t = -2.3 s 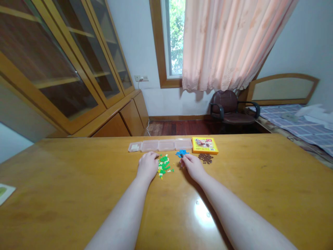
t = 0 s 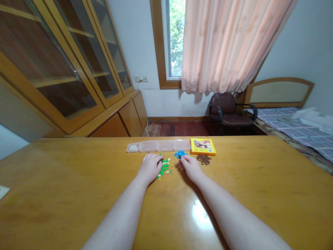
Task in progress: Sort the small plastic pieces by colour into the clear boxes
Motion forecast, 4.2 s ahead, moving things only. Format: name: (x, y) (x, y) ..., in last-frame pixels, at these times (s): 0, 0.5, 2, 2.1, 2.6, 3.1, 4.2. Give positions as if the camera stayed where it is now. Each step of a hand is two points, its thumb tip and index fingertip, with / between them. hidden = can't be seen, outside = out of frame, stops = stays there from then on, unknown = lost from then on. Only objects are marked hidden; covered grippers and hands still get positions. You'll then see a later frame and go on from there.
left hand: (161, 161)/(165, 159) (162, 165)/(168, 162) (156, 162)/(161, 155) (156, 161)/(161, 156) (155, 160)/(159, 155) (155, 161)/(159, 156) (151, 160)/(154, 157)

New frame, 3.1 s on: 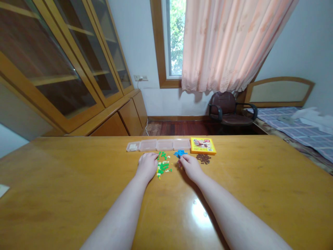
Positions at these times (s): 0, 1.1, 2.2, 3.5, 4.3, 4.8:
left hand: (155, 160)/(158, 155) (151, 159)/(154, 156) (150, 159)/(153, 161) (155, 160)/(161, 156) (152, 159)/(156, 159) (160, 163)/(167, 161)

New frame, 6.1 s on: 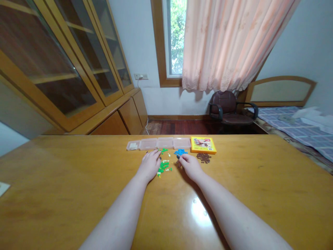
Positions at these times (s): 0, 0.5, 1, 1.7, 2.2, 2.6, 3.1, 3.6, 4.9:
left hand: (159, 158)/(162, 152) (159, 159)/(162, 152) (157, 158)/(161, 151) (156, 159)/(161, 154) (154, 159)/(160, 156) (152, 159)/(159, 158) (150, 157)/(155, 154) (152, 157)/(151, 159) (155, 160)/(161, 155)

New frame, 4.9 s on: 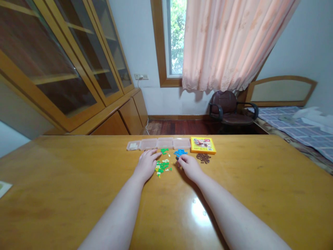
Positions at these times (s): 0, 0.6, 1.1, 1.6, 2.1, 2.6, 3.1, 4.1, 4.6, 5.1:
left hand: (155, 160)/(161, 155) (152, 161)/(158, 160) (151, 161)/(157, 161) (154, 162)/(158, 155) (153, 162)/(157, 158) (163, 168)/(155, 162) (164, 166)/(157, 155) (168, 173)/(161, 161) (170, 170)/(167, 160) (168, 168)/(166, 159)

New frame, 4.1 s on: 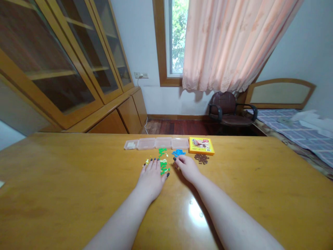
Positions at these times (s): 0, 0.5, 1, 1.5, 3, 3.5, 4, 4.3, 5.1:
left hand: (165, 173)/(159, 161) (167, 170)/(165, 160) (166, 168)/(164, 159) (168, 170)/(166, 160) (160, 169)/(166, 163) (162, 167)/(166, 165) (159, 165)/(161, 159) (156, 165)/(157, 159) (157, 168)/(164, 163)

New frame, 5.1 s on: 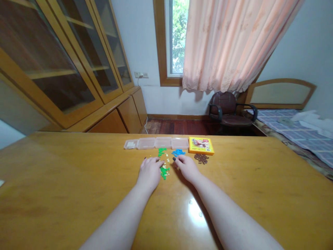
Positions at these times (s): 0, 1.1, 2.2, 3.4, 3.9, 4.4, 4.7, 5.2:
left hand: (157, 168)/(164, 162) (157, 166)/(161, 165) (155, 165)/(157, 165) (152, 164)/(156, 162) (144, 161)/(147, 160) (148, 162)/(152, 159) stops

